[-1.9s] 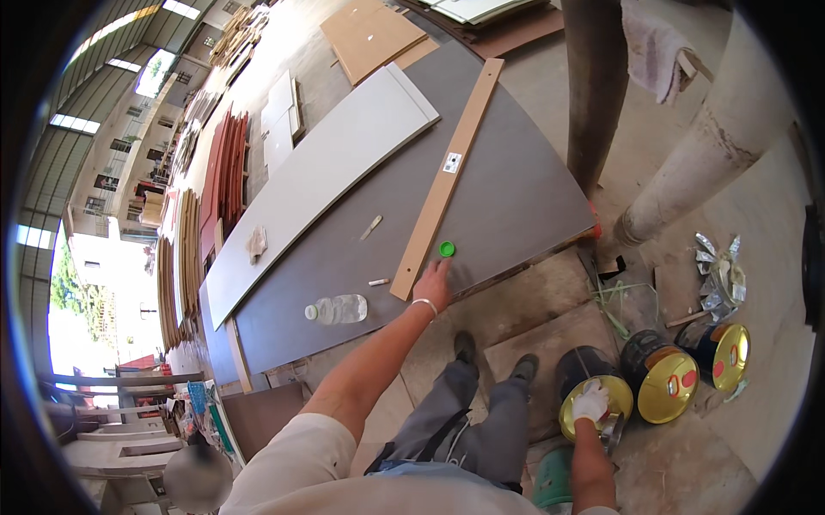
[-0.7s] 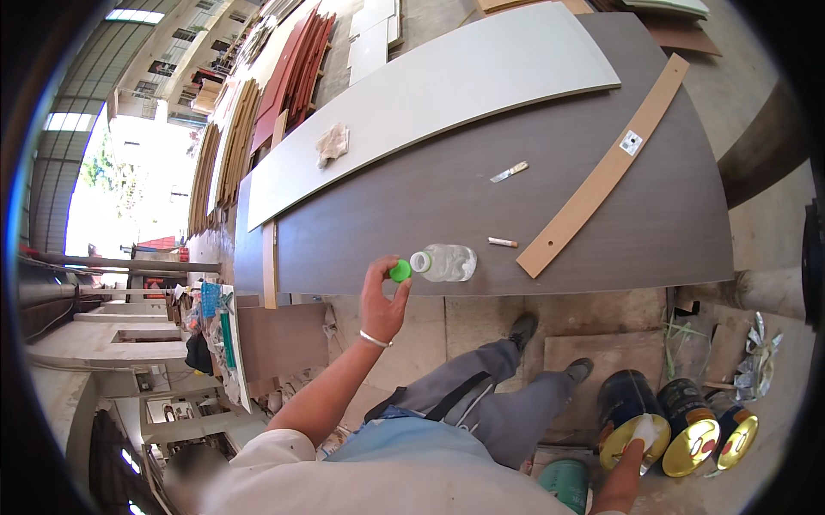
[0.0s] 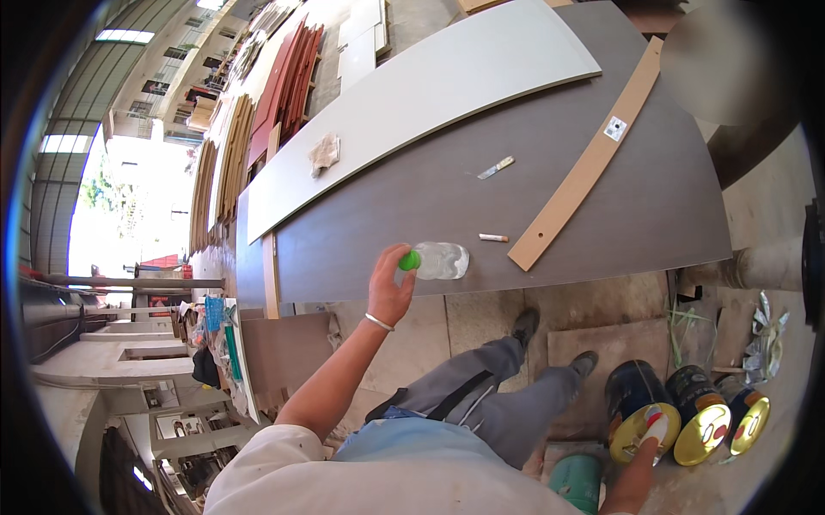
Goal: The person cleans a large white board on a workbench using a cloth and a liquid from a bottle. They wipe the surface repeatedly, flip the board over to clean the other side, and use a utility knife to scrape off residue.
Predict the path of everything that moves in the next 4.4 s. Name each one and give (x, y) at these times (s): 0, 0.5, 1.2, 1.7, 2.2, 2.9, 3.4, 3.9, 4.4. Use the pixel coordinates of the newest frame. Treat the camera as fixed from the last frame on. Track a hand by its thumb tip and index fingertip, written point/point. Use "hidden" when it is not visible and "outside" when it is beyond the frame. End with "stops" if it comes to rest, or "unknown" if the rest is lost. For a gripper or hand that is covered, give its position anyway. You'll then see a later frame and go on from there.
green bottle cap: (409, 261) (431, 251) (449, 240) (438, 264) (427, 303) hidden hidden hidden (575, 320)
clear plastic bottle: (440, 261) (440, 261) (399, 234) (376, 277) (353, 315) (397, 313) (355, 346) (437, 326) (482, 329)
left hand: (411, 272)/(409, 248) (439, 269)/(419, 228) (490, 264)/(476, 236) (481, 291)/(478, 259) (485, 338)/(508, 278) (507, 352)/(536, 277) (467, 375)/(531, 335) (528, 351)/(552, 288) (555, 343)/(562, 293)
right hand: (670, 410)/(664, 420) (664, 408)/(672, 414) (449, 259)/(442, 236) (449, 276)/(439, 252) (430, 314)/(452, 284) (480, 308)/(475, 257) (432, 363)/(410, 314) (522, 320)/(517, 283) (572, 314)/(602, 271)

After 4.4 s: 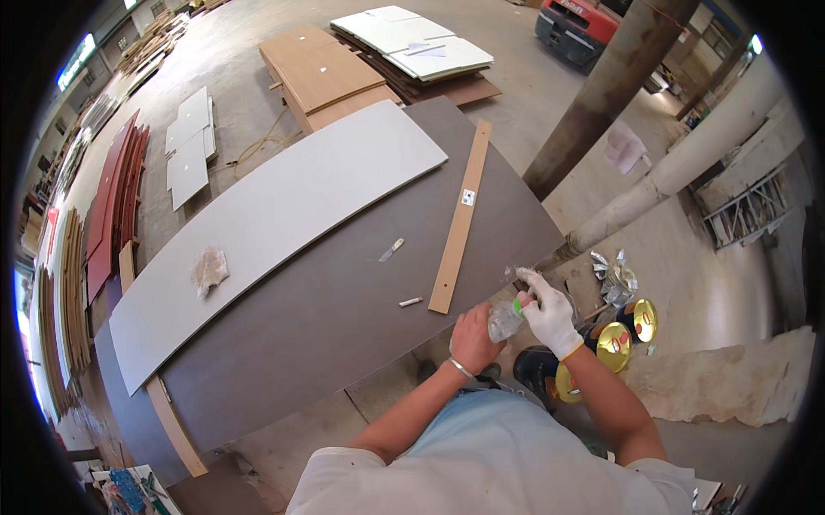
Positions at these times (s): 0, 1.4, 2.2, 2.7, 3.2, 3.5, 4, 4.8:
green bottle cap: (518, 306) (639, 342) (659, 271) (667, 230) (688, 264) (688, 263) (684, 251) (663, 160)
clear plastic bottle: (503, 322) (637, 337) (661, 266) (672, 231) (690, 260) (690, 258) (686, 247) (659, 161)
left hand: (503, 337)/(494, 306) (577, 221)/(575, 213) (600, 226)/(600, 232) (573, 241)/(566, 243) (623, 165)/(618, 169) (624, 201)/(619, 204) (621, 185)/(617, 188) (576, 198)/(576, 201)
right hand: (522, 298)/(524, 273) (620, 339)/(635, 337) (649, 265)/(657, 272) (664, 231)/(667, 235) (681, 254)/(687, 268) (681, 251)/(687, 267) (678, 241)/(682, 257) (655, 164)/(657, 163)

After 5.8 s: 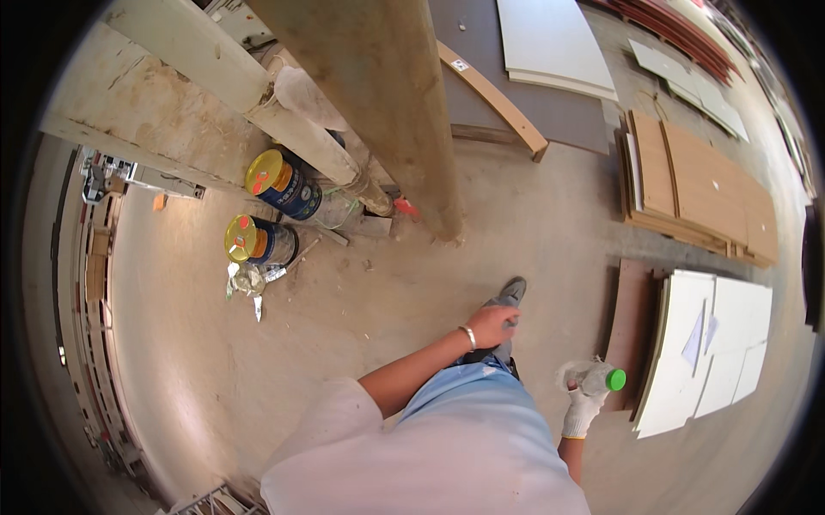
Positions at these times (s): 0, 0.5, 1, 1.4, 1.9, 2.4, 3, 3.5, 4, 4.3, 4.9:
green bottle cap: (616, 380) (672, 221) (684, 117) (622, 42) (568, 7) (556, 1) stops
clear plastic bottle: (589, 379) (646, 246) (664, 146) (612, 70) (563, 31) (551, 24) stops
left hand: (514, 332)/(519, 314) (637, 279)/(641, 227) (651, 176)/(632, 146) (604, 96)/(578, 82) (563, 54)/(540, 43) (549, 49)/(526, 44) outside (576, 3)/(579, 5) (586, 45)/(590, 47) (606, 82)/(601, 88) (628, 84)/(624, 96)
right hand: (568, 377)/(604, 366) (614, 271)/(632, 252) (682, 192)/(683, 159) (676, 117)/(670, 100) (644, 18)/(630, 8) (623, 9)/(614, 3) (597, 1)/outside outside (584, 3)/(577, 6) outside/(564, 1) outside

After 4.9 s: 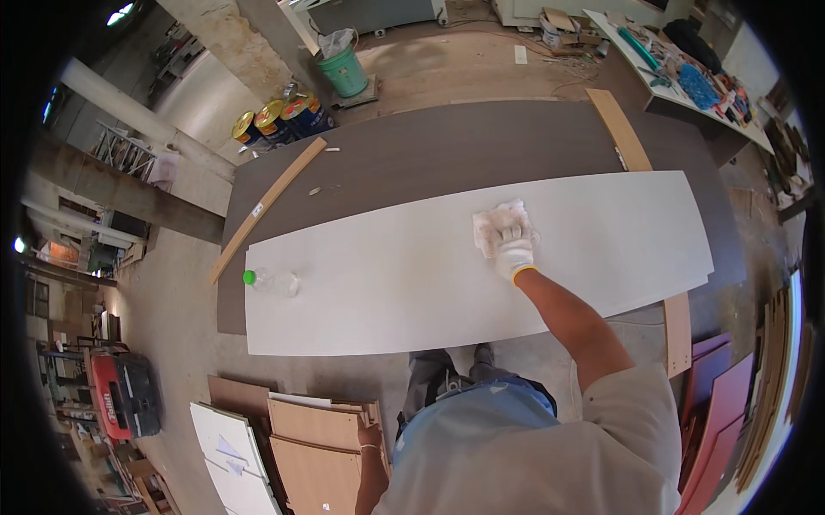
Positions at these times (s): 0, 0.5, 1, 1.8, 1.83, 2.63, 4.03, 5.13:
green bottle cap: (249, 277) (249, 277) (249, 277) (249, 277) (249, 277) (249, 277) (334, 260) (335, 280)
clear plastic bottle: (276, 282) (276, 282) (276, 282) (276, 282) (276, 282) (276, 282) (299, 260) (332, 283)
stained white cloth: (503, 227) (467, 242) (454, 291) (398, 345) (398, 346) (394, 338) (368, 269) (393, 258)
left hand: (378, 421)/(359, 410) (360, 380)/(359, 371) (448, 339)/(428, 308) (375, 354)/(393, 324) (379, 353)/(391, 325) (380, 351)/(375, 330) (318, 267)/(321, 259) (348, 297)/(332, 288)
right hand: (503, 247)/(499, 227) (503, 241)/(484, 228) (471, 304)/(445, 287) (448, 378)/(436, 367) (449, 377)/(440, 365) (436, 325)/(412, 314) (388, 267)/(383, 259) (436, 238)/(410, 238)

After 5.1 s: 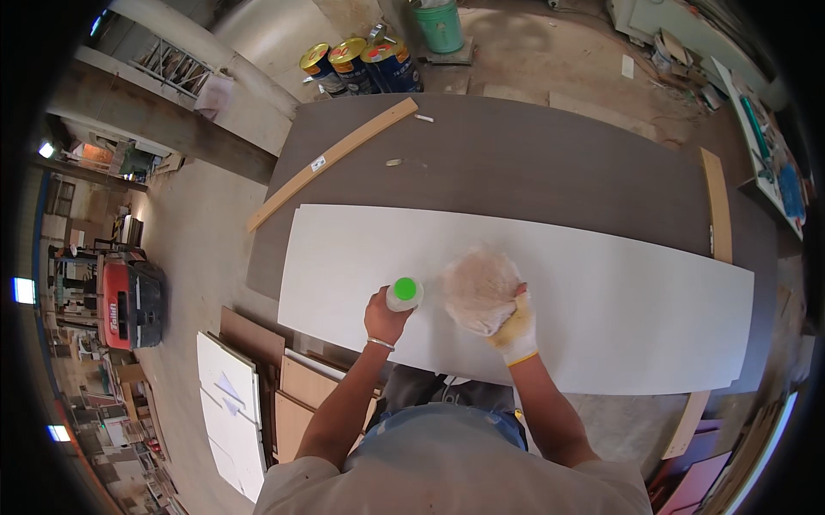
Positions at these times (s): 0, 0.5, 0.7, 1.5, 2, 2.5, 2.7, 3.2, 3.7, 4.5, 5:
green bottle cap: (405, 288) (307, 352) (284, 352) (230, 275) (231, 267) (229, 266) (226, 266) (224, 266) (221, 269) (229, 261) (230, 263)
clear plastic bottle: (404, 297) (328, 341) (307, 338) (246, 272) (247, 267) (244, 267) (241, 267) (238, 269) (235, 272) (243, 264) (245, 266)
stained white cloth: (482, 291) (480, 209) (368, 204) (294, 238) (301, 246) (306, 275) (299, 276) (293, 310) (299, 317) (322, 195) (313, 339)
left hand: (411, 306)/(395, 291) (349, 353)/(329, 342) (329, 350)/(311, 341) (271, 278)/(263, 276) (276, 273)/(268, 269) (274, 271)/(266, 266) (274, 268)/(265, 263) stops
right hand: (533, 280)/(501, 265) (471, 235)/(472, 212) (363, 227)/(362, 207) (297, 234)/(293, 230) (299, 268)/(298, 259) (307, 291)/(305, 286) (304, 293)/(301, 285) (297, 330)/(292, 323) (308, 320)/(302, 318) (321, 216)/(325, 202) (318, 351)/(312, 342)

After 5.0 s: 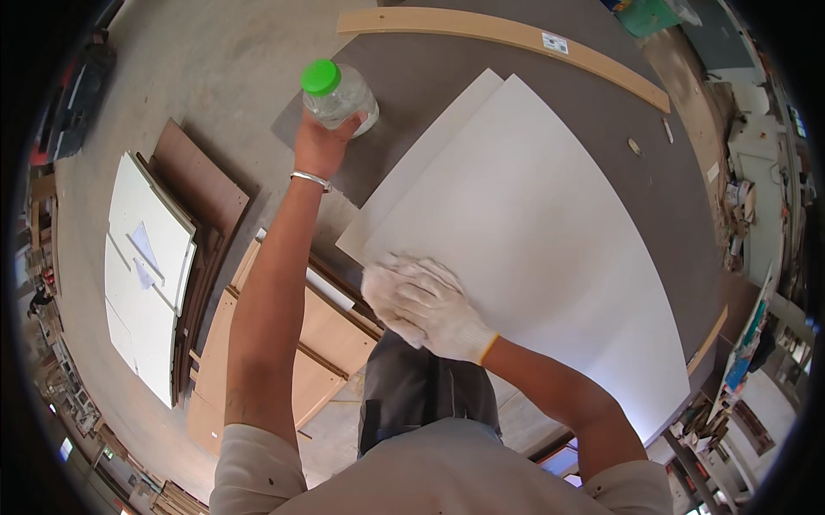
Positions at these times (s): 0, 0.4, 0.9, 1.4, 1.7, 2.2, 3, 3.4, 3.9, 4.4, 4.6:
green bottle cap: (320, 77) (319, 74) (289, 99) (231, 307) (288, 348) (383, 382) (354, 399) (443, 399) (582, 415) (620, 437) (620, 429)
clear plastic bottle: (343, 100) (341, 98) (318, 117) (277, 303) (339, 349) (415, 387) (389, 385) (467, 388) (575, 417) (639, 420) (631, 415)
stained white cloth: (404, 296) (466, 341) (488, 353) (524, 340) (546, 351) (536, 347) (485, 327) (591, 405) (596, 438) (618, 452) (622, 446)
left hand: (364, 116)/(342, 89) (364, 117)/(338, 92) (340, 128)/(315, 111) (294, 304)/(269, 286) (354, 356)/(329, 331) (426, 397)/(412, 376) (402, 398)/(392, 365) (467, 403)/(473, 374) (566, 422)/(583, 413) (633, 422)/(636, 424) (628, 413)/(636, 415)
right hand: (414, 325)/(398, 301) (472, 362)/(461, 348) (491, 374)/(487, 362) (494, 363)/(495, 346) (525, 372)/(534, 361) (517, 368)/(530, 352) (467, 359)/(477, 340) (577, 412)/(585, 406) (595, 453)/(598, 438) (613, 466)/(619, 443) (617, 460)/(624, 437)

